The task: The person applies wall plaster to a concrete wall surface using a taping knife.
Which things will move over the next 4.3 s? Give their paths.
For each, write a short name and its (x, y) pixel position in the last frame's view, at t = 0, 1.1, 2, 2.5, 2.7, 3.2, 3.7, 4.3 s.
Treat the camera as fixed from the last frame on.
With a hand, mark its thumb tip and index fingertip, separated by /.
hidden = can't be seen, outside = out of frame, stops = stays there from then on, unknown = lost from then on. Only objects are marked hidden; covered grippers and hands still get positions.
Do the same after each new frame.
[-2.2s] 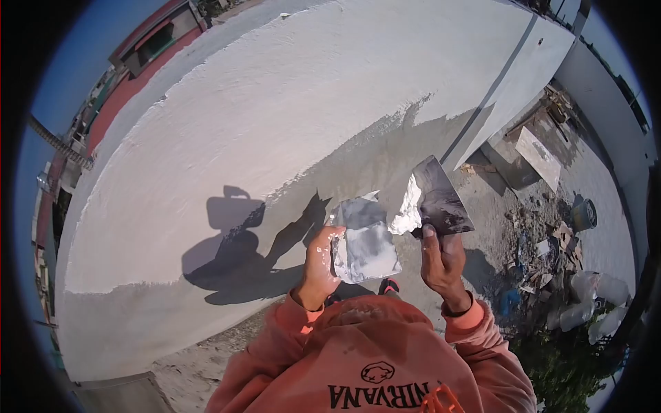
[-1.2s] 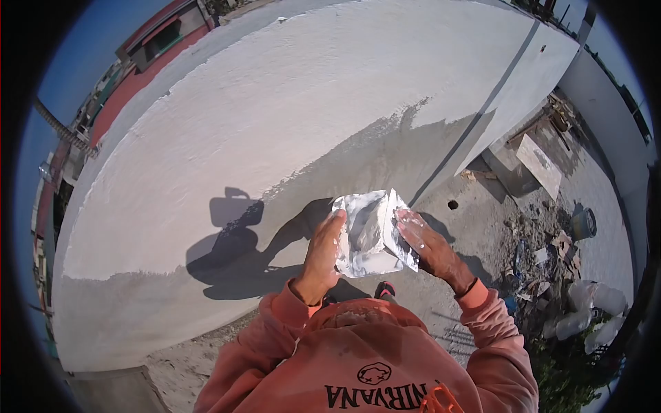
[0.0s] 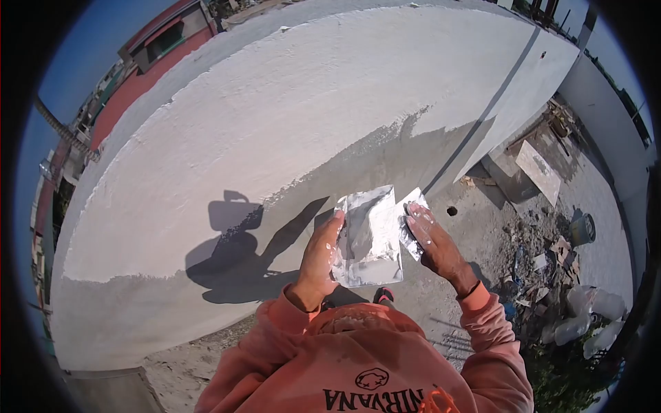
plaster-covered metal scraper blade: (368, 236) (364, 229) (377, 242) (384, 217) (371, 221) (318, 263) (271, 285) (257, 286)
dark steel taping blade: (413, 222) (434, 275) (415, 244) (442, 217) (449, 177) (418, 137) (363, 162) (345, 207)
left hand: (337, 214)/(353, 213) (341, 204)/(358, 205) (367, 212)/(384, 217) (368, 201)/(382, 199) (353, 201)/(367, 199) (297, 242)/(316, 240) (252, 261)/(271, 258) (235, 263)/(256, 256)
right hand: (423, 244)/(408, 222) (441, 257)/(442, 260) (437, 258)/(415, 251) (466, 200)/(451, 196) (466, 178)/(460, 175) (418, 150)/(418, 144) (354, 179)/(367, 154) (340, 226)/(347, 210)

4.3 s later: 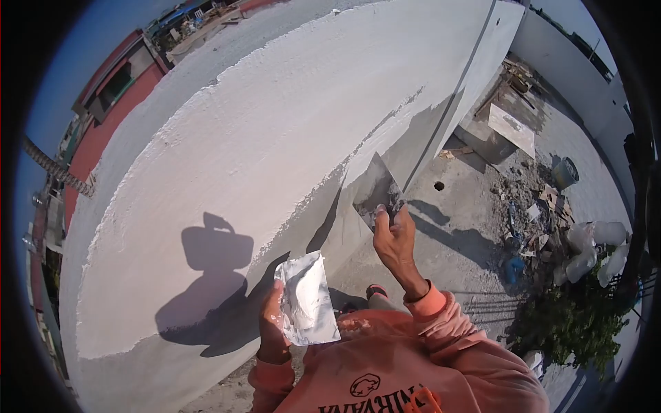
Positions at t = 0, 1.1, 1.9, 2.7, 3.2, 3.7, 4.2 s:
plaster-covered metal scraper blade: (307, 299) (325, 296) (315, 304) (326, 249) (341, 242) (354, 244) (327, 285)
dark steel taping blade: (378, 193) (374, 143) (419, 91) (380, 250) (385, 252) (441, 128) (421, 102)
left hand: (277, 281)/(296, 269) (294, 284)/(309, 271) (284, 290)/(303, 276) (293, 235)/(311, 225) (313, 227)/(333, 221) (319, 229)/(334, 218) (290, 269)/(308, 256)
right hand: (379, 213)/(379, 196) (371, 165)/(376, 142) (424, 75)/(423, 88) (417, 263)/(384, 255) (404, 276)/(385, 268) (450, 130)/(442, 127) (421, 112)/(422, 102)

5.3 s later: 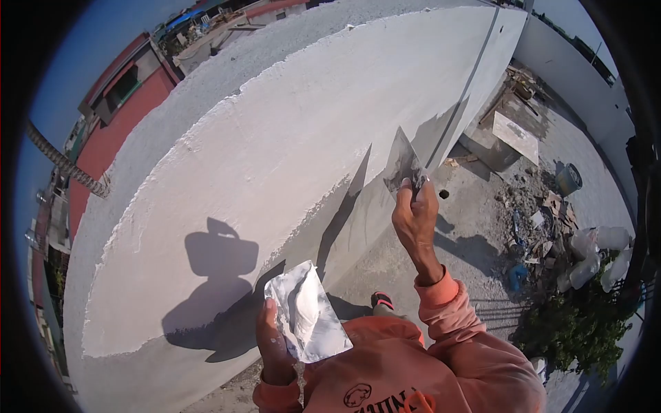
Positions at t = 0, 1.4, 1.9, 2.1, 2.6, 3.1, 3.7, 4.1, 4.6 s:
plaster-covered metal scraper blade: (307, 313) (306, 321) (310, 297) (325, 278) (325, 275) (324, 281) (346, 287) (351, 248) (380, 225)
dark steel taping blade: (404, 165) (371, 191) (382, 213) (387, 256) (365, 281) (411, 235) (391, 272) (443, 281) (421, 272)
left hand: (270, 299)/(288, 284) (272, 313)/(285, 296) (270, 287)/(287, 272) (288, 265)/(305, 256) (296, 260)/(318, 247) (288, 267)/(308, 251) (322, 265)/(340, 259) (311, 235)/(331, 223) (349, 251)/(357, 228)
right hand: (407, 186)/(406, 171) (376, 215)/(377, 190) (400, 219)/(389, 202) (392, 278)/(387, 255) (387, 301)/(361, 296) (428, 230)/(420, 229) (391, 247)/(387, 254) (452, 271)/(451, 272) (436, 274)/(430, 270)

